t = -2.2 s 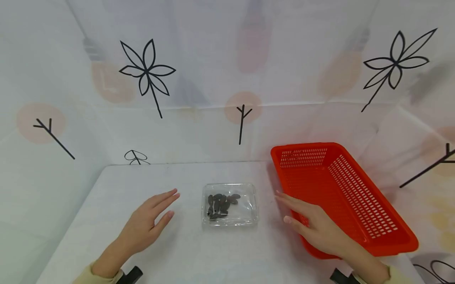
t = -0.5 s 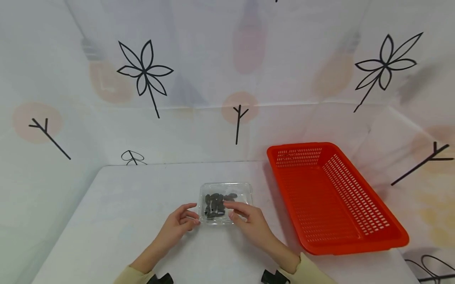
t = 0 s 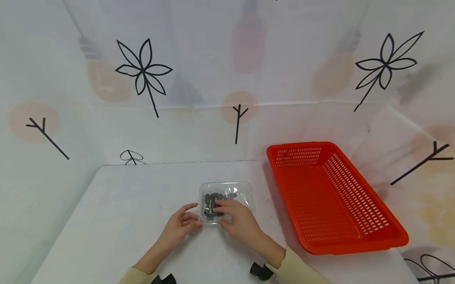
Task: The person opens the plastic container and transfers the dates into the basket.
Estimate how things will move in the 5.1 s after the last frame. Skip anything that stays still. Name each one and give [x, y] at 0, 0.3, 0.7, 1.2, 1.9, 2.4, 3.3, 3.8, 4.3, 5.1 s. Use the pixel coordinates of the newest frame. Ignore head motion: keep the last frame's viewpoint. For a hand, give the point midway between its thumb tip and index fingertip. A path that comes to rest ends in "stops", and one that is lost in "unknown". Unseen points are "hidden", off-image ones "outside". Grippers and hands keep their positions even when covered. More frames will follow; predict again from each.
right hand: [223, 216] [223, 216] [223, 217] [220, 215] [220, 212] [219, 203] [234, 207] [244, 209] [249, 207] [251, 194]

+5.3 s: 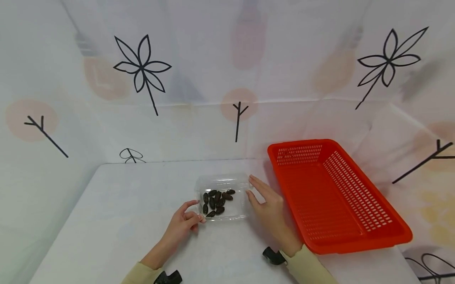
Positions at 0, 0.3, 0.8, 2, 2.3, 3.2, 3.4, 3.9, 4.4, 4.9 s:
left hand: [207, 209] [207, 209] [207, 210] [208, 199] stops
right hand: [254, 186] [258, 182] [257, 183] [232, 174] [225, 176] [219, 192] [222, 196] [224, 201] [224, 204] [222, 200]

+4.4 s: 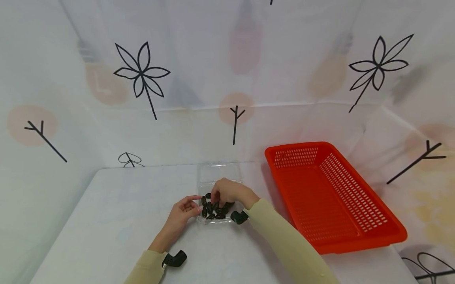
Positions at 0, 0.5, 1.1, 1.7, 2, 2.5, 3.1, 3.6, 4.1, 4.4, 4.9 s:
dark brown date: [217, 203] [216, 200] [218, 188] [244, 169] [279, 168] [303, 178] [300, 183] [290, 198] stops
right hand: [223, 206] [220, 203] [222, 188] [250, 169] [283, 165] [309, 176] [306, 181] [307, 178] [306, 172] [298, 168] [269, 167]

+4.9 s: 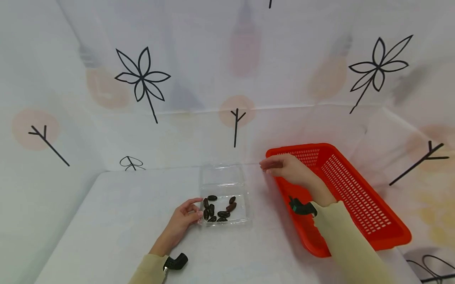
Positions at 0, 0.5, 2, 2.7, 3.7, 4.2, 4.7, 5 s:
reddish-brown date: [231, 207] [231, 207] [231, 211] [230, 213] [230, 213] [229, 207] [230, 198] [241, 192]
right hand: [270, 169] [242, 176] [232, 211] [231, 212] [233, 212] [234, 206] [237, 198] [247, 193]

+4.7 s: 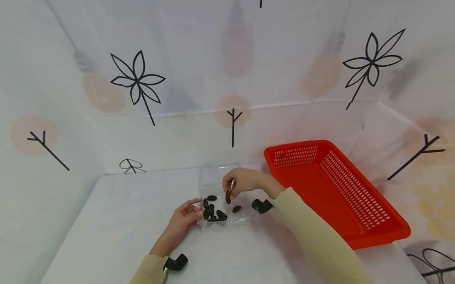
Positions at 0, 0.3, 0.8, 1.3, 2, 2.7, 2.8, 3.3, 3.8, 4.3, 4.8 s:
reddish-brown date: [228, 197] [238, 191] [276, 183] [294, 186] [296, 188] [297, 200] stops
right hand: [235, 197] [244, 192] [284, 185] [303, 188] [307, 190] [300, 181] [297, 179] [266, 179] [232, 188] [234, 202] [237, 209]

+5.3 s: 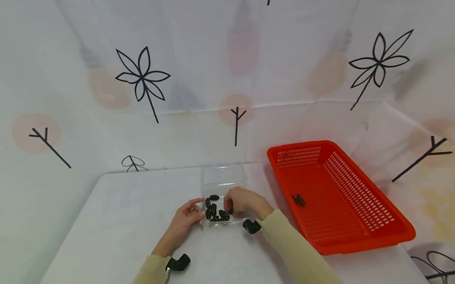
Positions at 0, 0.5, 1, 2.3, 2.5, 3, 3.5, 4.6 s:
dark brown date: [231, 210] [229, 204] [228, 194] [281, 180] [292, 180] [304, 183] [304, 193] hidden
right hand: [238, 214] [236, 208] [232, 199] [286, 184] [297, 184] [310, 186] [310, 195] [307, 192]

